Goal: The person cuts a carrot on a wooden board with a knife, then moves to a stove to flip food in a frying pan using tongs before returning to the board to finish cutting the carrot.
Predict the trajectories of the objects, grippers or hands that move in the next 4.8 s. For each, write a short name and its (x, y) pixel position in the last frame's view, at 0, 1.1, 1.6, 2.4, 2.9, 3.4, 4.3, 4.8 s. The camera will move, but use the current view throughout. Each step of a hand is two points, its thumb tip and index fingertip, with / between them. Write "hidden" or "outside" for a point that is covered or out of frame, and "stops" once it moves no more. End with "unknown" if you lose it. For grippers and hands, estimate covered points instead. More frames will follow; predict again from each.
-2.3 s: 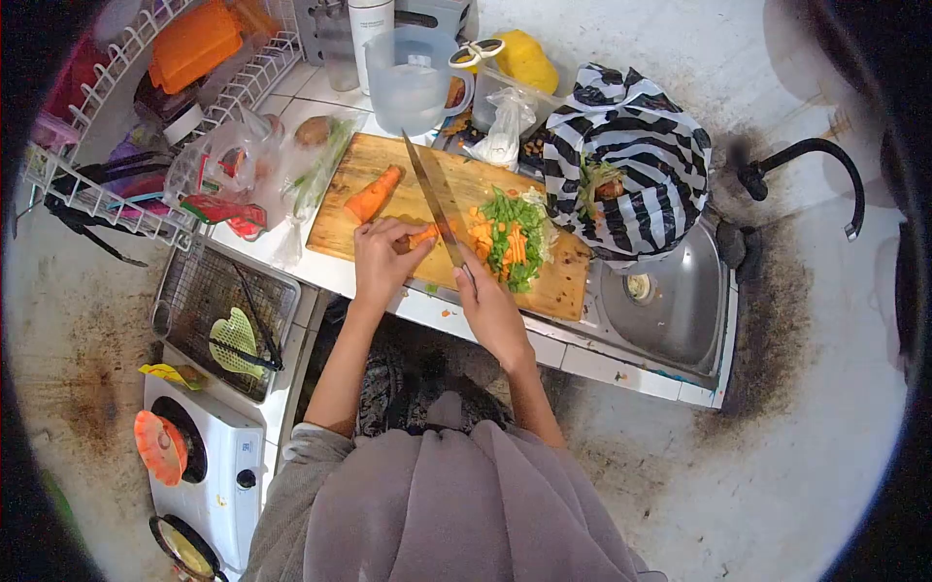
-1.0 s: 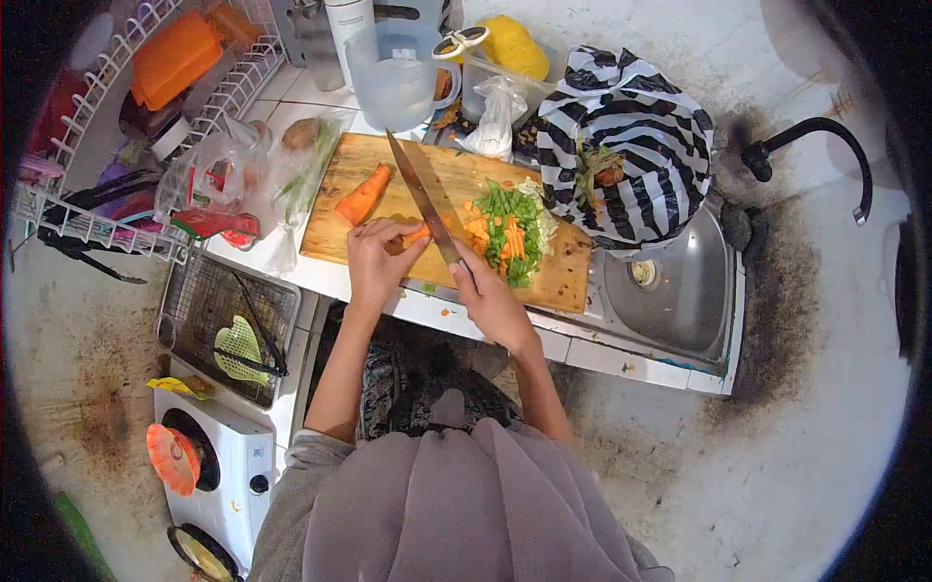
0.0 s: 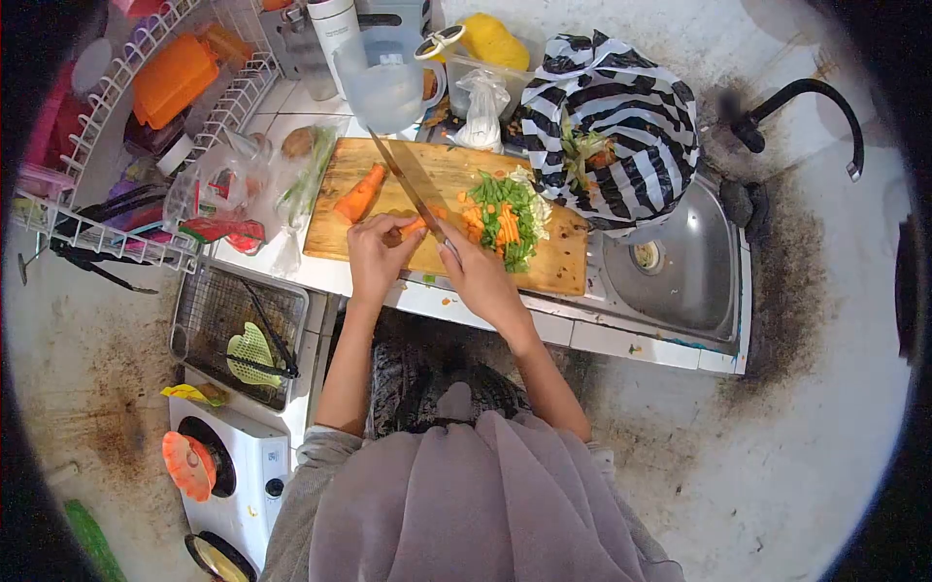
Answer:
right hand: (442, 250)/(439, 217) (430, 248)/(431, 216) (444, 245)/(447, 217) (432, 249)/(434, 220) (440, 249)/(442, 219) (424, 248)/(427, 216) (418, 241)/(421, 213) (441, 263)/(444, 236)

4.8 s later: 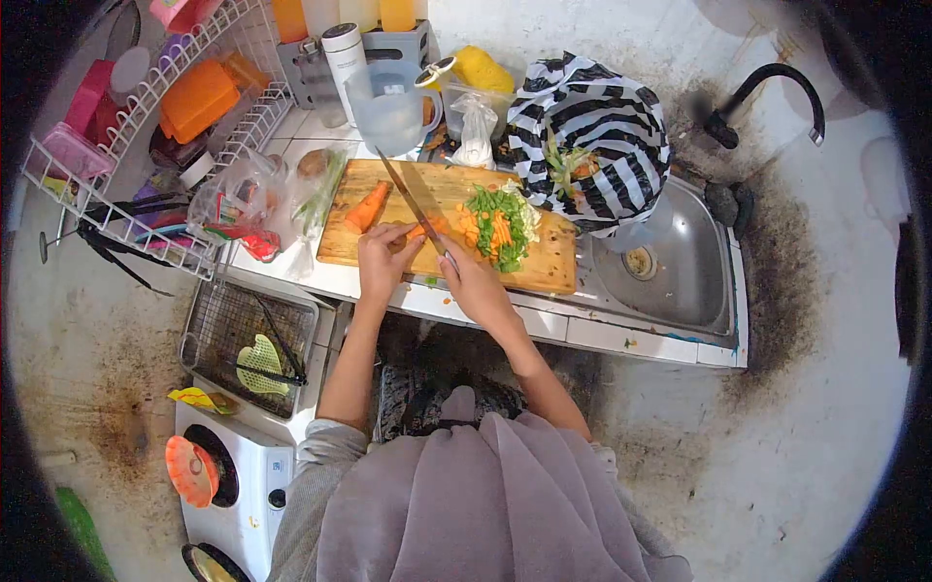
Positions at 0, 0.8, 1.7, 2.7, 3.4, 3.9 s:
right hand: (441, 261)/(444, 238) (424, 242)/(426, 219) (426, 247)/(427, 219) (436, 257)/(438, 231) (435, 254)/(433, 232) (442, 251)/(443, 229)

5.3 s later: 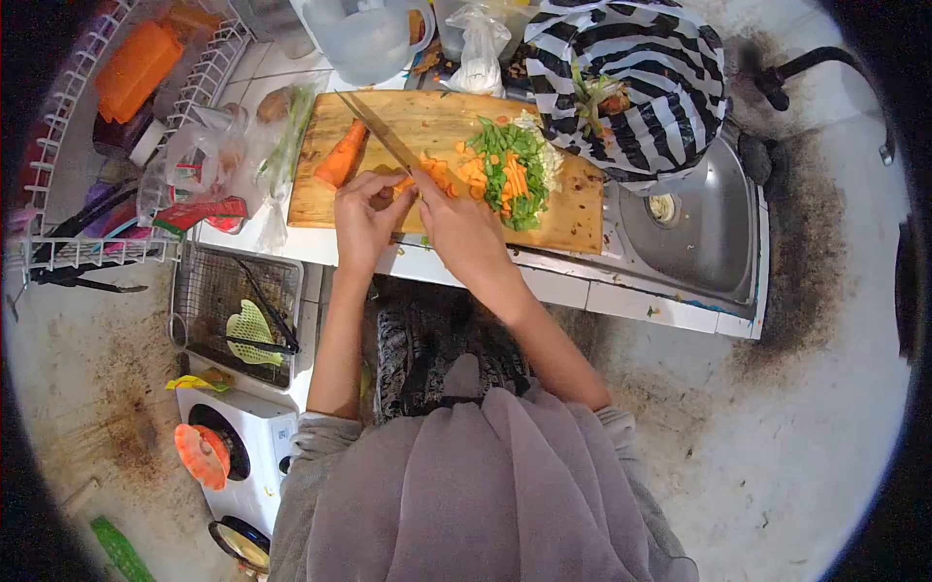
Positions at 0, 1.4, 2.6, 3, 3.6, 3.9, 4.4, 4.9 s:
large kitchen knife: (402, 154) (462, 164) (426, 172) (417, 164) (424, 148) (403, 153) (441, 177) (441, 177)
thin carrot piece: (402, 186) (396, 182) (407, 182) (408, 184) (401, 185) (393, 189) (363, 233) hidden
left hand: (410, 192)/(402, 176) (405, 189)/(391, 168) (418, 189)/(408, 173) (418, 190)/(409, 173) (414, 191)/(403, 170) (411, 200)/(393, 172) (386, 399)/(365, 384) (431, 474)/(428, 471)
right hand: (420, 208)/(421, 170) (478, 228)/(497, 217) (455, 242)/(462, 213) (441, 224)/(448, 193) (454, 221)/(459, 188) (447, 217)/(441, 180) (323, 362)/(304, 338) (293, 380)/(275, 344)

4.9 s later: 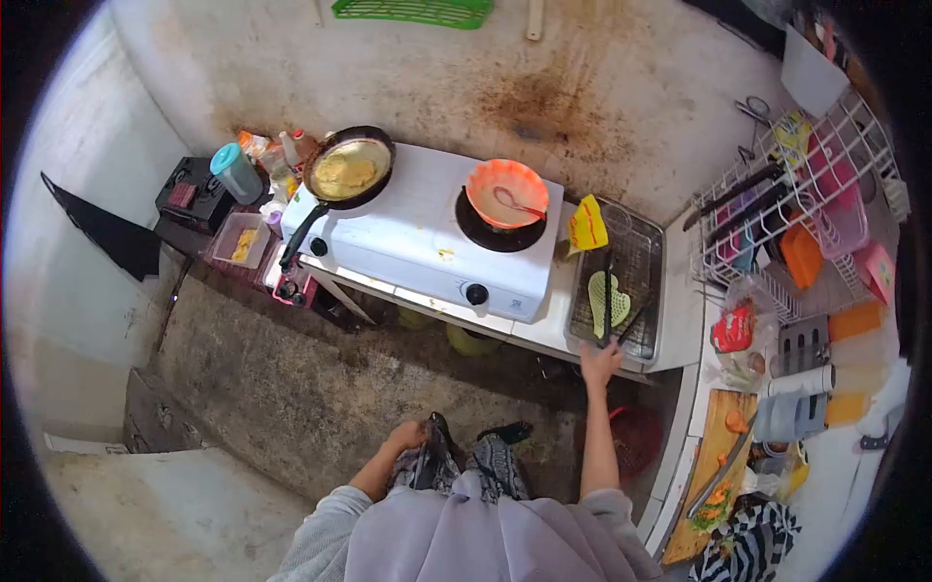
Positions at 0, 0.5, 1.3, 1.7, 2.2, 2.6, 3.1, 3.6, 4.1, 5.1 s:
black kitchen tongs: (616, 308) (605, 287) (624, 272) (420, 185) (380, 163) (376, 153) (397, 166) (397, 171) (397, 145) (387, 160)
golden fritter: (360, 170) (360, 170) (360, 170) (360, 170) (360, 170) (360, 170) (346, 170) (332, 169) (330, 157) (330, 165)
left hand: (430, 436)/(425, 428) (399, 440)/(394, 439) (360, 339)/(363, 335) (286, 274)/(293, 270) (287, 262)/(291, 252) stops
right hand: (581, 343)/(615, 336) (591, 318)/(630, 326) (585, 311)/(611, 310) (399, 228)/(418, 224) (371, 160)/(400, 189) (357, 144)/(389, 160) (383, 158)/(408, 172) (392, 165)/(418, 179) (384, 149)/(421, 154) (378, 152)/(402, 173)

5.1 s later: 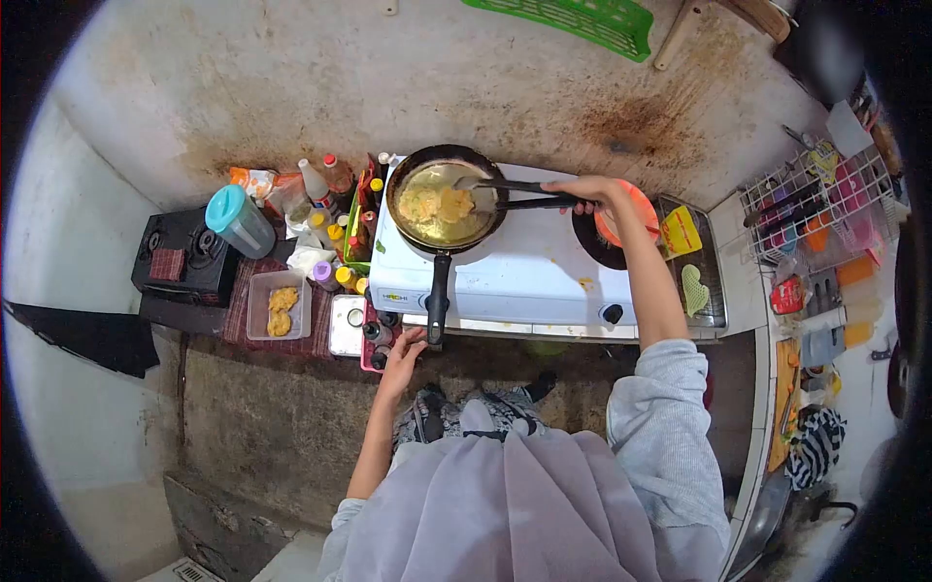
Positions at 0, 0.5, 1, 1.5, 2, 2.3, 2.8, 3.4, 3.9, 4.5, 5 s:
black kitchen tongs: (521, 194) (532, 185) (518, 221) (520, 210) (528, 205) (498, 208) (489, 210) (484, 199) (480, 225) (480, 213) (499, 200)
golden fritter: (454, 205) (466, 185) (455, 222) (458, 223) (466, 203) stops
right hand: (539, 192)/(563, 213) (556, 199)/(579, 191) (540, 240)/(560, 217) (543, 230)/(570, 211) (540, 219)/(567, 206) (513, 206)/(550, 227) (507, 215)/(535, 230) (507, 220)/(530, 206) (498, 244)/(519, 226) (497, 230)/(522, 212) (523, 225)/(549, 221)

